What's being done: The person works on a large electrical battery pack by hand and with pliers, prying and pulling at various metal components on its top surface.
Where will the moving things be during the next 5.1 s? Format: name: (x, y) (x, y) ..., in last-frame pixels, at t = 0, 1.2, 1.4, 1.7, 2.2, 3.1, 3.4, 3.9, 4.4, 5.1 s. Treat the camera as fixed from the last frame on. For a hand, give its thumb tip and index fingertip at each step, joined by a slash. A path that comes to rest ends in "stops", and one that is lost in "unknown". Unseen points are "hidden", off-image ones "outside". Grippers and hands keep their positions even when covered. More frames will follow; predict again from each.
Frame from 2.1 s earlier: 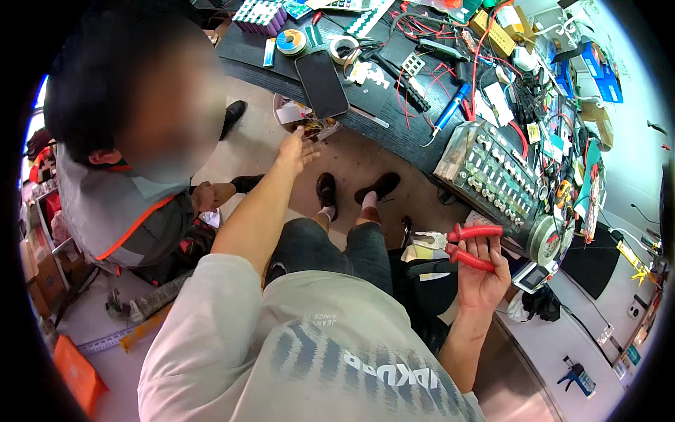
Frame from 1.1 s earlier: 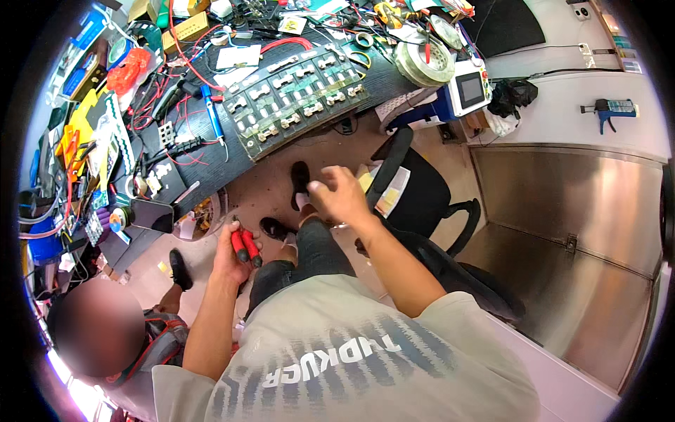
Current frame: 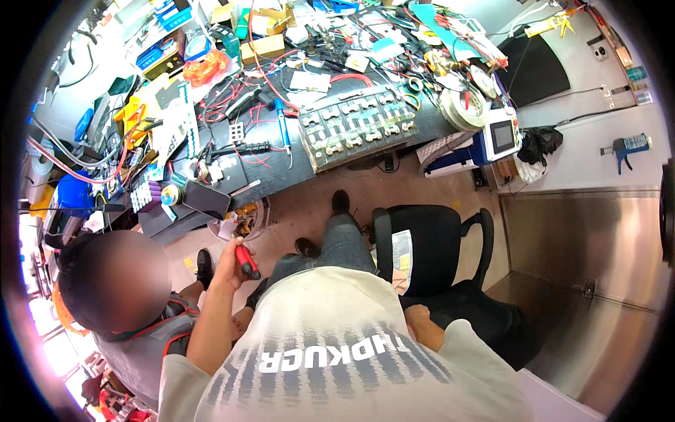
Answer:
red-handled pliers: (245, 258) (295, 308) (292, 315) (303, 312) (284, 282) (336, 222) (370, 192) (381, 161) (377, 158) (367, 158)
black office chair: (430, 258) (436, 266) (374, 263) (375, 260) (364, 246) (390, 203) stops
left hand: (239, 237)/(247, 247) (288, 292)/(296, 302) (287, 304)/(296, 311) (296, 301)/(303, 309) (278, 272)/(288, 280) (338, 222)/(340, 214) (373, 199)/(373, 174) (391, 180)/(390, 149) (329, 171)/(321, 153) (338, 159)/(316, 130)
right hand: (407, 324)/(408, 318) (447, 247)/(458, 253) (442, 239)/(445, 257) (433, 234)/(436, 251) (427, 211)/(430, 219) (392, 216)/(388, 196) (405, 231)/(403, 172) (415, 168)/(428, 133) (396, 185)/(431, 138) (376, 182)/(419, 143)

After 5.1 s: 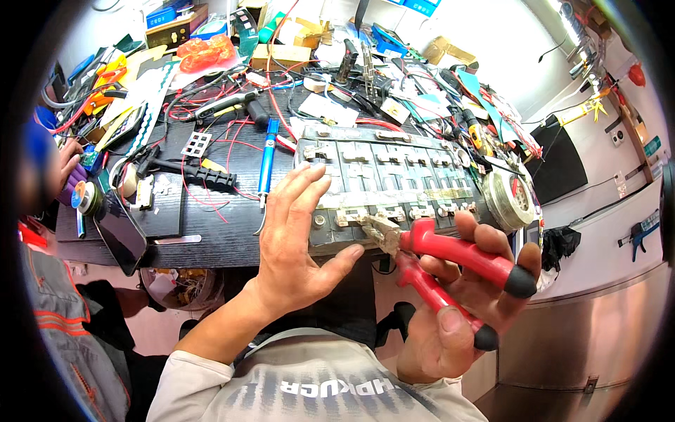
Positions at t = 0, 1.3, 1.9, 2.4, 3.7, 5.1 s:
red-handled pliers: (432, 256) (435, 222) (380, 140) (347, 33) (408, 221) (408, 231)
small metal busbar strip: (351, 216) (351, 216) (353, 207) hidden (345, 235) (345, 235)
left hand: (351, 247)/(330, 180) (367, 229)/(344, 191) (375, 229)/(342, 180) (372, 219)/(335, 157) (344, 257)/(343, 232) (349, 255)/(343, 221)
right hand: (458, 314)/(531, 236) (549, 263)/(515, 170) (422, 41)/(390, 64) (267, 18)/(307, 45) (481, 193)/(460, 143) (452, 212)/(441, 149)

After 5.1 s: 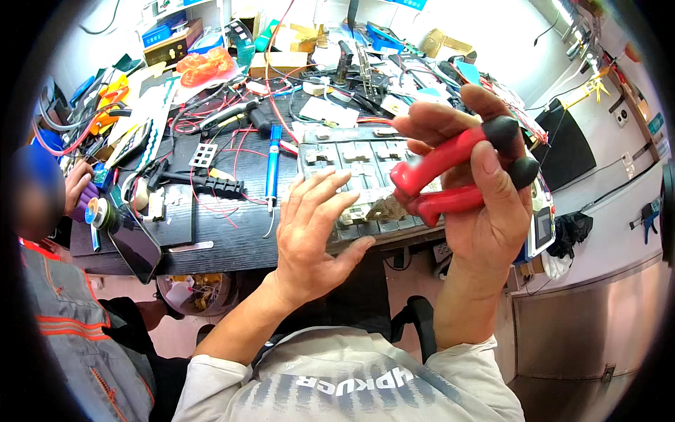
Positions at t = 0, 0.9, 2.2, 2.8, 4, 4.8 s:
red-handled pliers: (435, 187) (193, 206) (431, 129) (448, 123) (365, 45) (466, 135)
left hand: (363, 238)/(353, 194) (355, 238)/(339, 198) (355, 228)/(326, 164) (359, 225)/(339, 162) (340, 224)/(297, 157) (354, 225)/(327, 156)
right hand: (489, 151)/(461, 83) (195, 264)/(219, 226) (418, 43)/(380, 41) (450, 47)/(392, 43) (316, 43)/(296, 60) (464, 64)/outside

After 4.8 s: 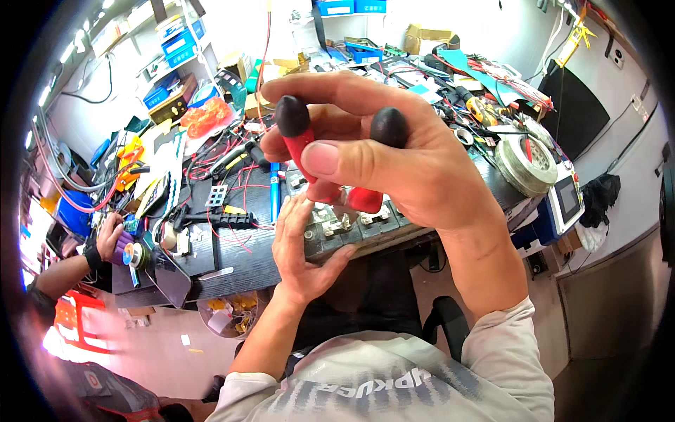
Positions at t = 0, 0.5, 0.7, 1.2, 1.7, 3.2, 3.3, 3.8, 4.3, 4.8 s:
red-handled pliers: (340, 188) (324, 192) (331, 182) (350, 186) (302, 190) (302, 176) (303, 177) (327, 182) (559, 252) (390, 173)
left hand: (348, 245)/(310, 197) (351, 246)/(317, 199) (352, 246)/(319, 199) (352, 244)/(318, 197) (353, 245)/(311, 193) (351, 246)/(326, 198) stops
right hand: (307, 150)/(276, 103) (310, 163)/(272, 121) (338, 136)/(287, 132) (361, 143)/(329, 140) (287, 100)/(278, 104) (318, 39)/(287, 65) (317, 33)/(283, 65) (323, 88)/(325, 102) (621, 371)/(641, 300) (436, 100)/(423, 53)

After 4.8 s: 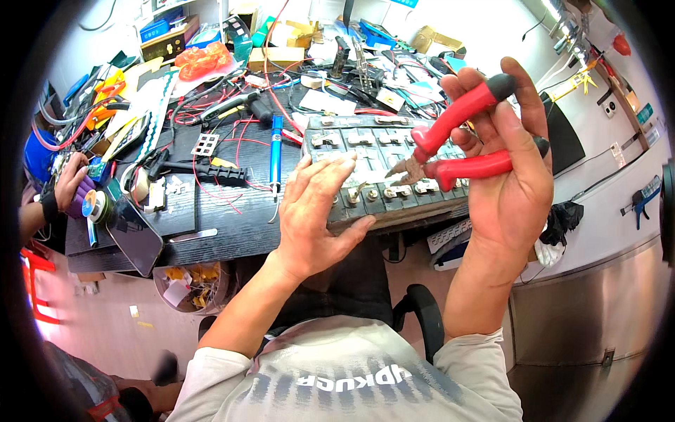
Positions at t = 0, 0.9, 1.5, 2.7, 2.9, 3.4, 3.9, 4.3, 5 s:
red-handled pliers: (448, 150) (412, 145) (399, 136) (448, 205) (446, 190) (408, 150) (391, 143) (503, 215) (464, 270)
small metal busbar strip: (358, 192) (361, 193) (362, 194) (368, 204) (368, 203) (362, 194) (363, 193) (428, 186) (362, 280)
right hand: (516, 105)/(502, 65) (468, 52)/(438, 34) (429, 43)/(396, 48) (549, 221)/(534, 174) (555, 178)/(531, 126) (497, 88)/(448, 47) (451, 73)/(410, 76) (612, 252)/(593, 216) (563, 279)/(536, 250)

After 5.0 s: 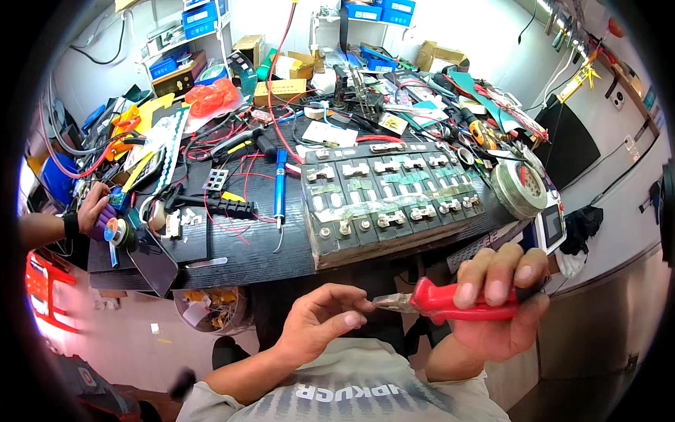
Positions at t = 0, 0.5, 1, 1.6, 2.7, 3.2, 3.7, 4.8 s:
red-handled pliers: (443, 301) (439, 280) (417, 279) (418, 289) (477, 238) (493, 204) (477, 221) (417, 233)
small metal busbar strip: (368, 305) (377, 297) (372, 296) (364, 307) (303, 330) hidden hidden hidden
left hand: (355, 316)/(360, 296) (372, 308)/(375, 300) (367, 302)/(369, 301) (360, 314)/(363, 311) (281, 318)/(286, 314) (222, 300)/(221, 298) (199, 290)/(192, 286) (343, 235)/(329, 221)
right hand: (555, 308)/(524, 277) (527, 264)/(497, 242) (472, 285)/(442, 258) (499, 271)/(466, 246) (579, 256)/(568, 186) (573, 200)/(552, 144) (578, 217)/(553, 153) (524, 311)/(537, 195)

